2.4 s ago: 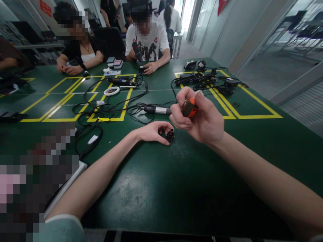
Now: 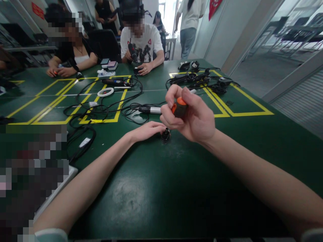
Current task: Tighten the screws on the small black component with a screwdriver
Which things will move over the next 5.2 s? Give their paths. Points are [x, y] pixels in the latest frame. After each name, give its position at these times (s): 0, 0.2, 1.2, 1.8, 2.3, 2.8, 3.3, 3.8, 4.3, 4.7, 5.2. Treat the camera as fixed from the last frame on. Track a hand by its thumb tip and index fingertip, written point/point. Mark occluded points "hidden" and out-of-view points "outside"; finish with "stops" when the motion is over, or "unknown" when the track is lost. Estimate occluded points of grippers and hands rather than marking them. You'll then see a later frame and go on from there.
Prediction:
right hand: [184, 81]/[174, 109] [185, 73]/[175, 113] [178, 73]/[174, 106] [177, 74]/[176, 108] [172, 76]/[171, 103] [180, 76]/[176, 106] [178, 67]/[179, 113] [176, 70]/[177, 113] [183, 68]/[177, 111] [176, 68]/[179, 112] [183, 71]/[177, 106]

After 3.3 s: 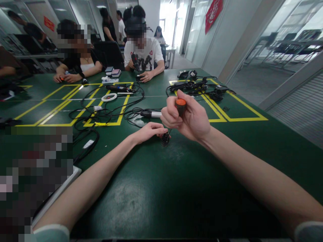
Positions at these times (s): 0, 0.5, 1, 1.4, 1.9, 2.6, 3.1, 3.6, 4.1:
right hand: [177, 77]/[179, 116] [176, 80]/[177, 115] [182, 78]/[177, 114] [176, 78]/[179, 115] [181, 81]/[177, 110] [179, 88]/[174, 108] [176, 88]/[174, 110] [181, 81]/[176, 115] [175, 83]/[179, 117]

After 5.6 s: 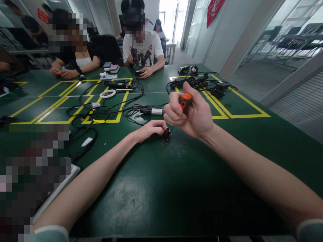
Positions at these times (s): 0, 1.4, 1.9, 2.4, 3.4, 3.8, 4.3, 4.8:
orange and black screwdriver: [183, 106] [182, 107] [183, 106] [179, 108] [178, 108] [178, 108] [180, 106] [177, 108]
left hand: [163, 134]/[166, 133] [162, 139]/[169, 135] [163, 143]/[170, 135] [167, 145]/[170, 136] stops
right hand: [183, 74]/[181, 112] [186, 76]/[177, 108] [184, 73]/[180, 113] [181, 78]/[175, 109] [179, 79]/[173, 109] [178, 80]/[172, 106] [183, 75]/[177, 114] [178, 82]/[172, 108]

